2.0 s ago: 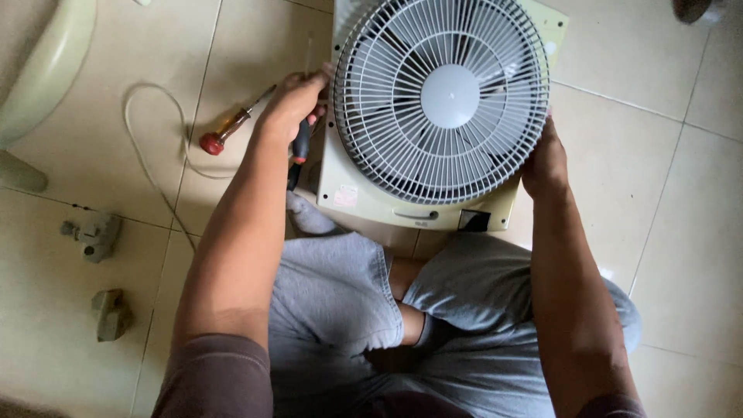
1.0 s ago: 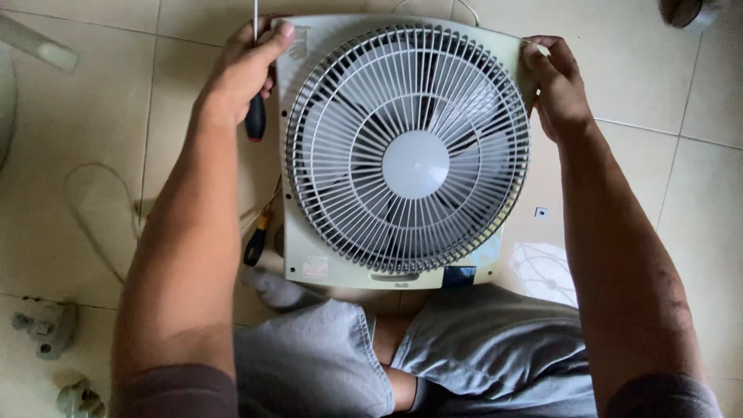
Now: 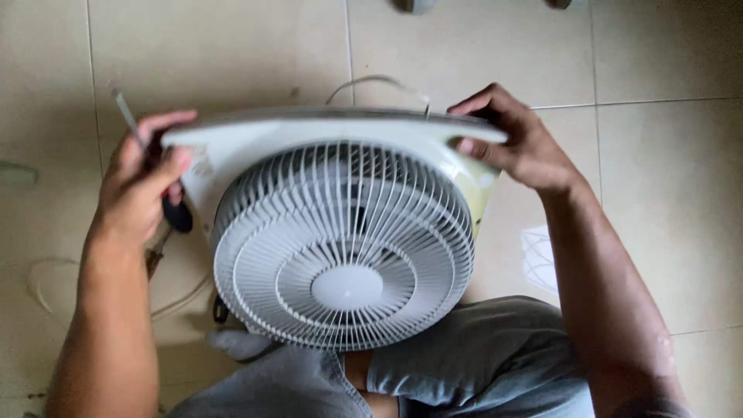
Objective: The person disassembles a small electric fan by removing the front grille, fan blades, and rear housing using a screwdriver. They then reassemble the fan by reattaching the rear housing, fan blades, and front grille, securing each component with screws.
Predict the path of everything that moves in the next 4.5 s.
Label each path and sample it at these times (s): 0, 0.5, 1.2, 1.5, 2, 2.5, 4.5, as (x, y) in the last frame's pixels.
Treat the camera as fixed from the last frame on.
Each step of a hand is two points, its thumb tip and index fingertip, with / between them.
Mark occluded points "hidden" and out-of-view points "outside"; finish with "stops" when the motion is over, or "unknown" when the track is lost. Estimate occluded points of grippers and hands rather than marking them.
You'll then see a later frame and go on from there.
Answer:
box fan with round grille: (344, 232) (355, 220) (341, 209) (340, 213) (345, 192) (343, 200) (203, 157)
black and red screwdriver: (165, 192) (165, 189) (184, 160) (185, 163) (192, 186) (196, 211) hidden
left hand: (187, 152)/(187, 121) (200, 165)/(197, 128) (196, 112)/(200, 96) (201, 108)/(206, 104) (190, 101)/(199, 133) (193, 137)/(207, 165) (77, 212)/(98, 207)
right hand: (459, 148)/(454, 116) (464, 158)/(454, 126) (441, 89)/(437, 84) (434, 80)/(428, 85) (466, 77)/(439, 97) (465, 107)/(447, 132) (397, 84)/(374, 69)

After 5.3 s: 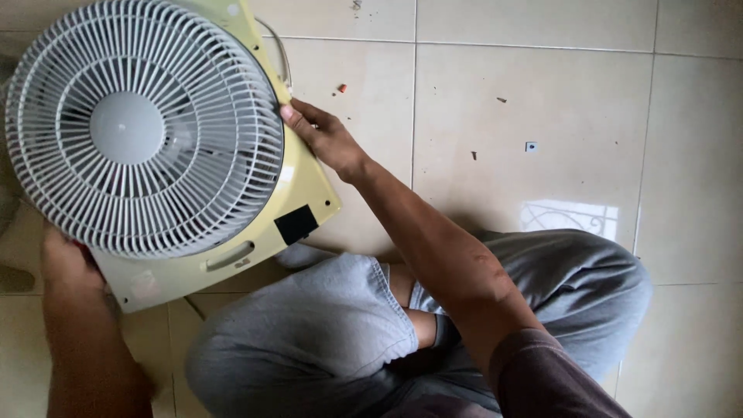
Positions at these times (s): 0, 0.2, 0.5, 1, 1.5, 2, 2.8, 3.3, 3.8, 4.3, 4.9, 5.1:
box fan with round grille: (151, 142) (147, 139) (179, 142) (168, 144) (167, 139) (163, 135) (162, 135) (176, 139) (181, 134) (179, 126) (177, 129) (186, 112)
black and red screwdriver: hidden (85, 248) (83, 248) (81, 247) (87, 245) (92, 245) (101, 245) (107, 249) (115, 245) (115, 246) (119, 253) (120, 255)
small square metal clip: (531, 146) (531, 146) (531, 146) (531, 146) (531, 146) (531, 146) (531, 146) (531, 146) (533, 170) hidden hidden hidden
small dark screw: (474, 154) (474, 154) (474, 154) (474, 154) (474, 154) (474, 154) (536, 132) (579, 117) (550, 103) stops
small red fragment: (341, 88) (341, 88) (341, 88) (341, 88) (337, 99) (357, 169) (357, 169) (357, 169) (357, 169) (357, 169) hidden hidden
left hand: (48, 212)/(80, 203) (50, 217)/(80, 210) (75, 206)/(106, 192) (57, 205)/(90, 204) (59, 204)/(91, 202) (56, 201)/(87, 191) (72, 204)/(102, 192) (74, 205)/(104, 192) (78, 195)/(104, 196) (71, 182)/(106, 205) (70, 191)/(104, 207) (77, 196)/(106, 207)
right hand: (283, 112)/(285, 104) (283, 104)/(282, 99) (295, 106)/(282, 104) (369, 143)/(369, 134) (345, 112)/(336, 97) (454, 137)/(456, 130) (517, 103)/(521, 101) (564, 121)/(566, 117) (530, 169)/(540, 162) (428, 169)/(424, 157) (364, 169)/(368, 160) (411, 164)/(412, 152)

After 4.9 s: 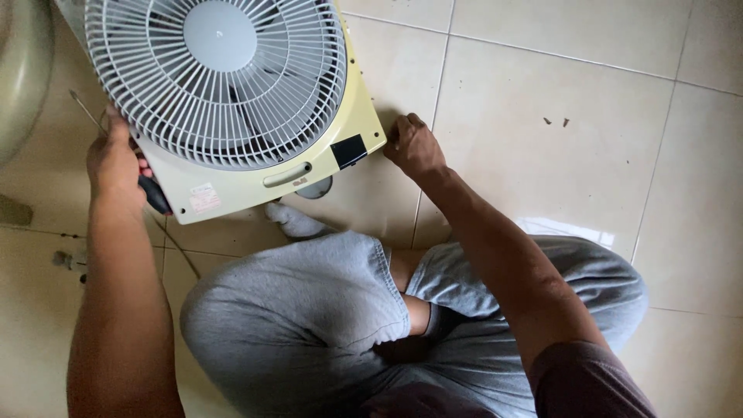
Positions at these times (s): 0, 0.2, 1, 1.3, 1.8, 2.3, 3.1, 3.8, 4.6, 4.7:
box fan with round grille: (223, 70) (235, 55) (235, 55) (235, 55) (235, 55) (230, 60) (405, 82) (412, 78) (407, 76) (400, 75)
black and red screwdriver: (144, 181) (143, 184) (124, 204) (137, 184) (165, 183) (147, 171) (298, 149) (297, 191) (291, 197) (288, 197)
small square metal clip: hidden hidden (701, 198) (721, 220) (674, 199) stops
left hand: (111, 108)/(137, 133) (116, 115)/(136, 135) (126, 134)/(130, 132) (140, 146)/(140, 140) (142, 139)/(147, 126) (106, 97)/(142, 110) (300, 95)/(311, 102) (312, 131)/(318, 151) (318, 160)/(320, 156) (311, 158)/(310, 156)
right hand: (392, 145)/(397, 136) (434, 150)/(437, 138) (684, 198)/(688, 196) (699, 212)/(713, 209) (462, 132)/(463, 125) (352, 39)/(346, 37) (536, 87)/(522, 94) (520, 119)/(502, 134) (512, 134)/(520, 128) (512, 132)/(528, 120)

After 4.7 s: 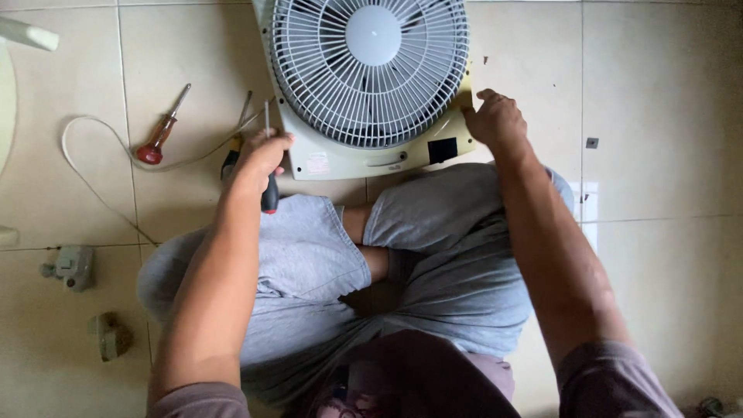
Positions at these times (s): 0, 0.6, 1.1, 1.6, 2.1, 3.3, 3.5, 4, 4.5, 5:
box fan with round grille: (369, 52) (354, 56) stops
black and red screwdriver: (268, 180) (421, 193) (442, 170) (420, 149) (416, 149) (398, 133) (400, 135) (400, 139) hidden hidden
left hand: (287, 139)/(284, 138) (390, 138)/(411, 155) (374, 143)/(374, 95) (375, 132)/(382, 99) (375, 131)/(382, 99) (381, 130)/(386, 95) (383, 127)/(388, 94) (384, 126)/(390, 94) stops
right hand: (472, 101)/(484, 89) (424, 220)/(439, 192) (436, 174)/(453, 155) (412, 156)/(430, 139) (405, 155)/(423, 138) (389, 139)/(404, 124) (399, 145)/(408, 129) (396, 148)/(409, 129) (403, 136)/(407, 118) (398, 143)/(393, 115)

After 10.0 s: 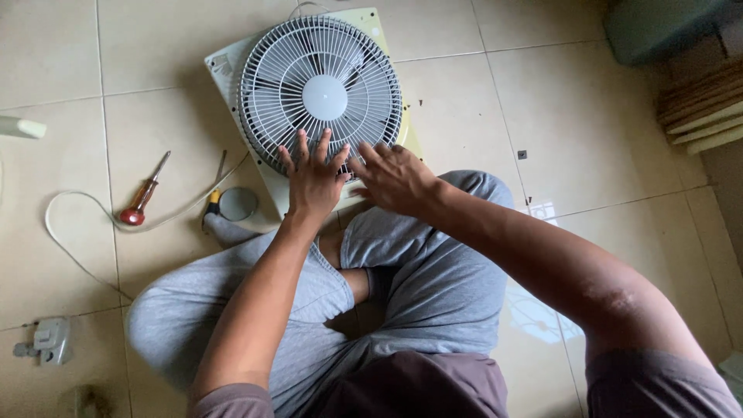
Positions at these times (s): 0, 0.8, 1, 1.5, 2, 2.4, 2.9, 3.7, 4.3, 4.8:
right hand: (359, 190)/(351, 161) (361, 178)/(346, 162) (365, 183)/(353, 159) (375, 173)/(363, 163) (369, 171)/(363, 163) (371, 178)/(363, 163) (374, 182)/(368, 173) (376, 174)/(368, 166) (375, 171)/(369, 162) (372, 174)/(365, 161)

